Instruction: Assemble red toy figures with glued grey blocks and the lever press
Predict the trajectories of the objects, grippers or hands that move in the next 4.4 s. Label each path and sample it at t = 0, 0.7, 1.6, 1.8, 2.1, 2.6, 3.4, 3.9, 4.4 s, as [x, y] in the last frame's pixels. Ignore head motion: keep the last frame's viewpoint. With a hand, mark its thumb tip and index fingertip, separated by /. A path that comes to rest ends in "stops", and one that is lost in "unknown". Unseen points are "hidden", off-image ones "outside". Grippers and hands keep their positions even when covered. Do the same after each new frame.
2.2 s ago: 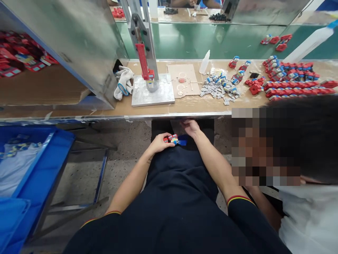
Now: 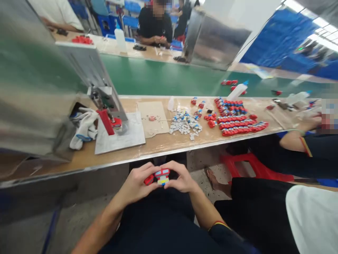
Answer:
red toy figure with grey block: [163, 176] [166, 180] [181, 102] [184, 99] [189, 95] stops
red toy figure body: [149, 180] [144, 154] [132, 151] [129, 150] [130, 145] [143, 147] hidden hidden [135, 149]
left hand: [158, 182]/[163, 174] [158, 161]/[157, 145] unknown
right hand: [160, 194]/[157, 171] [160, 174]/[159, 145] [173, 88]/[175, 88] unknown

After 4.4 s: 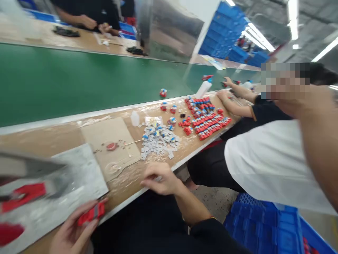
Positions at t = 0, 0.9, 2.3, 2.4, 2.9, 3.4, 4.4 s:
red toy figure body: [91, 214] [95, 187] [95, 192] stops
thin wooden glue stick: [117, 169] [116, 167] [101, 182] [101, 182] [102, 181] [107, 178] [105, 181]
left hand: [103, 213]/[99, 203] [103, 189]/[99, 179] [108, 195]/[93, 186] [109, 196]/[93, 186] [109, 196]/[94, 186] [108, 195]/[92, 187] [106, 193]/[91, 188]
right hand: [138, 183]/[143, 183] [109, 167]/[108, 171] [103, 178]/[106, 176] [102, 179]/[106, 177] [101, 179]/[109, 177] [109, 172]/[117, 171] [105, 175]/[111, 175]

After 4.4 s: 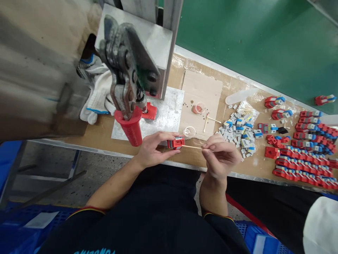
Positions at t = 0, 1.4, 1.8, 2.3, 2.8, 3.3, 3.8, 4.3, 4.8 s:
thin wooden glue stick: [193, 147] [198, 134] [195, 145] [186, 146] [190, 144] [199, 133] [197, 134] [191, 142] [191, 143]
right hand: [202, 146]/[206, 151] [203, 133]/[206, 136] [203, 144]/[207, 149] [192, 146]/[195, 149] [195, 144]/[199, 148] [205, 132]/[206, 136] [203, 135]/[204, 139] [196, 143]/[199, 148] [195, 144]/[198, 149]

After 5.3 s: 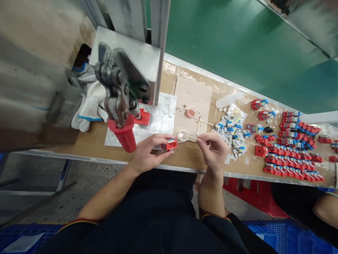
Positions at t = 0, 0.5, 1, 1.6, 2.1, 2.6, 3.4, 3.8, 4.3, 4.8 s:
red toy figure body: [169, 146] [169, 144] [170, 158] [191, 168] [182, 167] [191, 172] [186, 177] [186, 178] [183, 177] [186, 177]
grey block with blue and yellow marks: hidden hidden hidden [223, 173] [217, 173] [217, 177] [202, 185] [203, 186] [193, 185] [192, 185]
left hand: [174, 151]/[170, 144] [171, 149]/[166, 142] [172, 164]/[165, 156] [193, 180]/[188, 165] [185, 176]/[180, 163] [193, 182]/[193, 165] [189, 182]/[193, 165] [185, 183]/[192, 164] [188, 183]/[192, 167] [194, 190]/[194, 170]
right hand: [199, 138]/[201, 140] [244, 146]/[241, 145] [215, 130]/[217, 122] [214, 178]/[224, 168] [211, 180]/[217, 164] [209, 184]/[216, 171] [195, 191]/[202, 182] [196, 194]/[203, 183] [192, 189]/[188, 184] [189, 197]/[200, 185]

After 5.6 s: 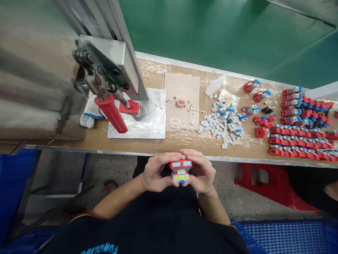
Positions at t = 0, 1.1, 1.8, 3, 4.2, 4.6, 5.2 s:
red toy figure body: [181, 166] [160, 166] [100, 140] hidden [99, 138] [115, 156] [137, 183]
grey block with blue and yellow marks: [181, 179] [160, 178] [107, 148] hidden [90, 148] [103, 165] [122, 188]
red toy figure with grey block: [130, 107] [130, 107] [130, 107] [130, 107] [100, 118] [122, 137] [166, 176]
press lever with red handle: [112, 114] [112, 114] [112, 114] [102, 107] hidden hidden hidden
left hand: [180, 189]/[181, 158] [157, 188]/[161, 160] [106, 155]/[111, 128] unknown
right hand: [179, 188]/[183, 156] [171, 183]/[171, 158] [129, 131]/[130, 115] [104, 143]/[93, 129] unknown

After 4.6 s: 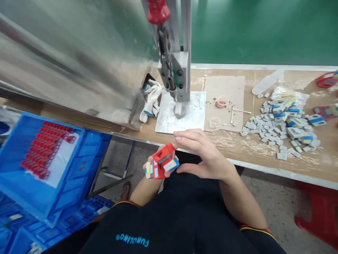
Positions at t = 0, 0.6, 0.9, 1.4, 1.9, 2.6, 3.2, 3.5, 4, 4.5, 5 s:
red toy figure body: [162, 145] [179, 171] [170, 157] [167, 154] [166, 155] [167, 154] [165, 150] [167, 149] [167, 148] stops
grey block with blue and yellow marks: [154, 150] [167, 173] [162, 162] [159, 160] [158, 160] [159, 159] [158, 155] [161, 155] stops
red toy figure with grey block: [171, 129] [212, 165] [250, 155] [258, 161] [257, 165] [273, 170] [267, 167] [270, 166] [268, 166] [272, 170] [274, 171]
right hand: [175, 175]/[171, 142] [212, 189]/[209, 145] [258, 180]/[237, 133] [264, 190]/[257, 143] [235, 182]/[257, 158] [252, 187]/[271, 160] [244, 183]/[265, 159] [247, 180]/[269, 159] [245, 181]/[269, 160] [244, 185]/[272, 163] [253, 194]/[277, 161]

